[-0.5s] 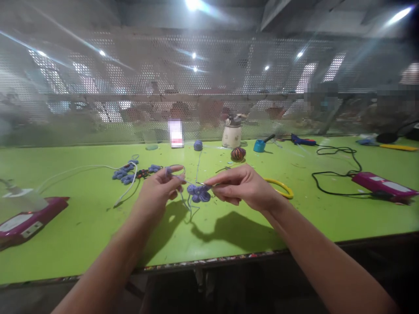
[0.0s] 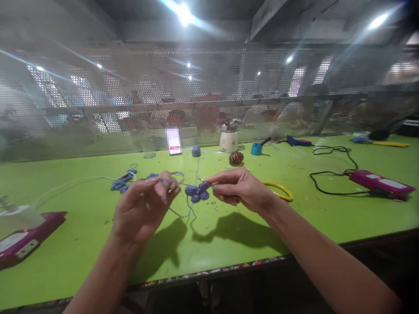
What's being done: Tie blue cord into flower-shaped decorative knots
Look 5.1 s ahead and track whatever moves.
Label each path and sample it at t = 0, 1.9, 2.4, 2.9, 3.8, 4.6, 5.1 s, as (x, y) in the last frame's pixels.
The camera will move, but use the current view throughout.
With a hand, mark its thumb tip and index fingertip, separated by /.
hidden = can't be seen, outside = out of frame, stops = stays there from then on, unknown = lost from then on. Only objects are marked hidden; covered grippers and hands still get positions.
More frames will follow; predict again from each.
green-handled crochet hook: (215, 184) (212, 195) (215, 193) (218, 190) (214, 184) (217, 191) (219, 196)
right hand: (214, 190)/(206, 181) (202, 189)/(196, 184) (203, 184)/(201, 182) (208, 180)/(204, 174) (212, 190)/(200, 184) (208, 190)/(199, 182) (208, 194)/(196, 186)

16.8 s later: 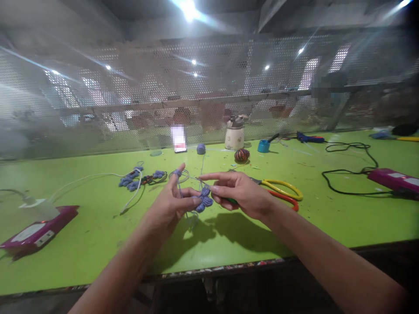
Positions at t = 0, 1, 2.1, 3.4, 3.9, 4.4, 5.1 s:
blue yarn flower: (204, 199) (202, 196) (201, 194) (198, 198) (199, 192) (196, 190) (189, 194)
green-handled crochet hook: (221, 194) (221, 192) (219, 188) (215, 192) (216, 191) (213, 187) (210, 193)
left hand: (206, 200)/(184, 167) (202, 198)/(182, 165) (197, 193)/(187, 169) (198, 191)/(182, 159) (205, 193)/(201, 166) (198, 187)/(179, 160) (192, 187)/(189, 164)
right hand: (208, 190)/(196, 178) (211, 191)/(199, 182) (211, 187)/(203, 180) (222, 191)/(203, 195) (213, 192)/(197, 187) (211, 191)/(196, 185) (212, 195)/(193, 194)

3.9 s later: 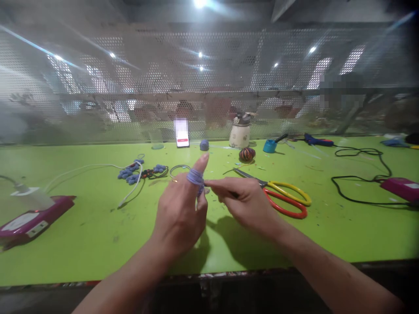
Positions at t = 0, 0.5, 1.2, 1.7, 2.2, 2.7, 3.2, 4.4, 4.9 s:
blue yarn flower: (204, 191) (200, 189) (192, 193) (197, 193) (198, 189) (199, 192) stops
left hand: (210, 193)/(207, 164) (202, 186)/(183, 155) (195, 185)/(193, 160) (200, 191)/(201, 167) (202, 189)/(201, 167) (204, 191)/(201, 168) (202, 191)/(200, 170) (203, 196)/(202, 166) (204, 191)/(201, 167)
right hand: (218, 191)/(201, 185) (216, 191)/(200, 183) (217, 195)/(197, 193) (212, 192)/(200, 185) (210, 192)/(201, 184) (208, 191)/(200, 185) (210, 192)/(203, 184) stops

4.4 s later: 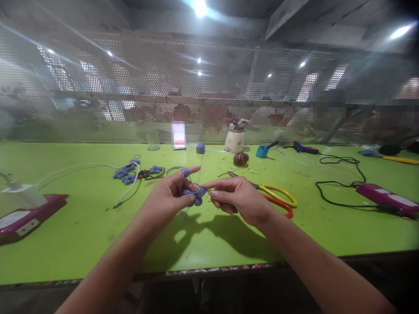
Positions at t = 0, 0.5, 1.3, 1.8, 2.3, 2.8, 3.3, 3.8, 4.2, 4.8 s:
green-handled crochet hook: (215, 194) (216, 193) (214, 196) (218, 190) (218, 188) (225, 185) (223, 189) (219, 194) (220, 190) (222, 187)
left hand: (200, 196)/(200, 168) (201, 191)/(199, 169) (202, 198)/(210, 185) (203, 187)/(199, 166) (201, 190)/(197, 168) (198, 189)/(195, 171) (197, 190)/(194, 175) (204, 189)/(193, 160) (201, 188)/(174, 150) (200, 189)/(174, 149)
right hand: (208, 194)/(199, 189) (208, 193)/(199, 187) (208, 198)/(200, 194) (210, 187)/(204, 178) (212, 188)/(205, 177) (219, 186)/(211, 177) (215, 192)/(208, 181) (213, 190)/(206, 181) (213, 191)/(202, 181) (216, 191)/(204, 185)

